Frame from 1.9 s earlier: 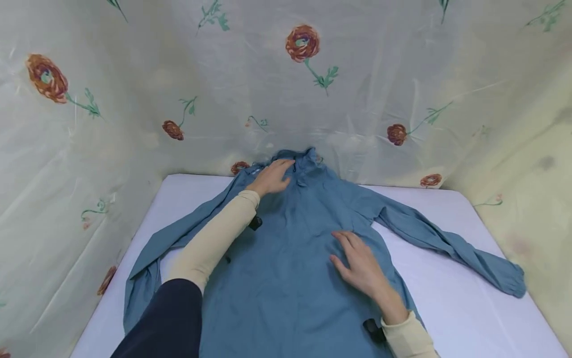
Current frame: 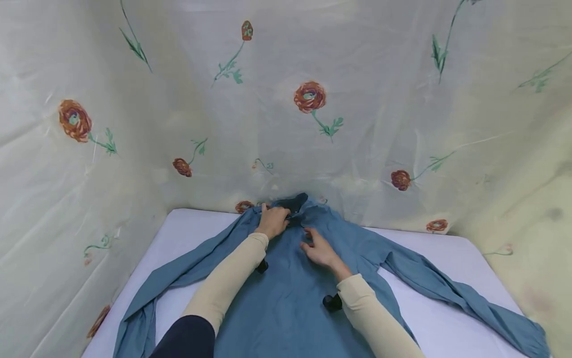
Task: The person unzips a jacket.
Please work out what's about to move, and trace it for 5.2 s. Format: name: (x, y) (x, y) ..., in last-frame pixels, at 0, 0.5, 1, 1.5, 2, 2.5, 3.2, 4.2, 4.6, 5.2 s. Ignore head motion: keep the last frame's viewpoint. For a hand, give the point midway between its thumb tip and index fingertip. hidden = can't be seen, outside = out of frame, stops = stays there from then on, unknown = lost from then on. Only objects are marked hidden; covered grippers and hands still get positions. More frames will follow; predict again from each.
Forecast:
left hand: (302, 215) (309, 201) (311, 202) (310, 198) (307, 193) (304, 191) (302, 199) (305, 212) stops
right hand: (313, 231) (315, 205) (312, 205) (311, 210) (309, 213) (308, 217) (307, 223) (309, 228) (309, 233) (309, 239)

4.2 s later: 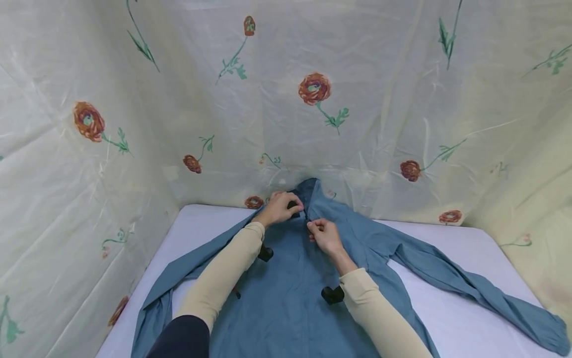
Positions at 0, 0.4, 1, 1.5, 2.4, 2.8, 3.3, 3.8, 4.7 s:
left hand: (313, 206) (311, 206) (312, 205) (312, 205) (306, 197) (314, 210) (315, 231) (314, 227) (310, 221)
right hand: (318, 222) (317, 227) (318, 233) (318, 239) (316, 247) (318, 246) (319, 243) (316, 242) (315, 251)

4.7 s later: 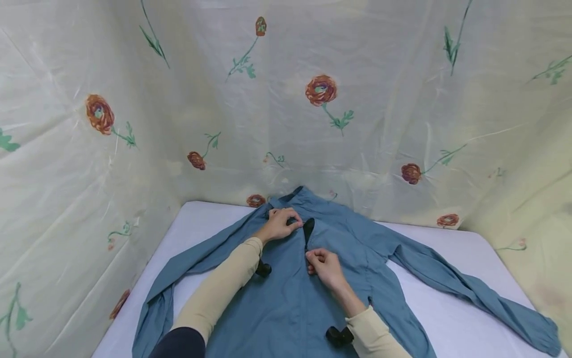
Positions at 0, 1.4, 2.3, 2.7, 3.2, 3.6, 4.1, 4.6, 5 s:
left hand: (312, 221) (303, 218) (314, 259) (312, 258) (308, 253) (306, 249) (310, 264) (309, 286) (311, 281)
right hand: (316, 250) (315, 271) (316, 270) (315, 277) (313, 288) (312, 292) (311, 296) (311, 300) (313, 307)

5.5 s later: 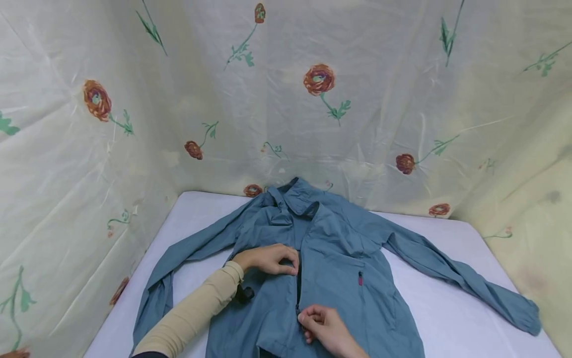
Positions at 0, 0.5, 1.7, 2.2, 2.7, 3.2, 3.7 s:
left hand: (307, 267) (305, 265) (306, 296) (304, 281) (303, 277) (291, 270) (295, 328)
right hand: (308, 308) (310, 324) (315, 310) (311, 309) (311, 309) (314, 335) (330, 357)

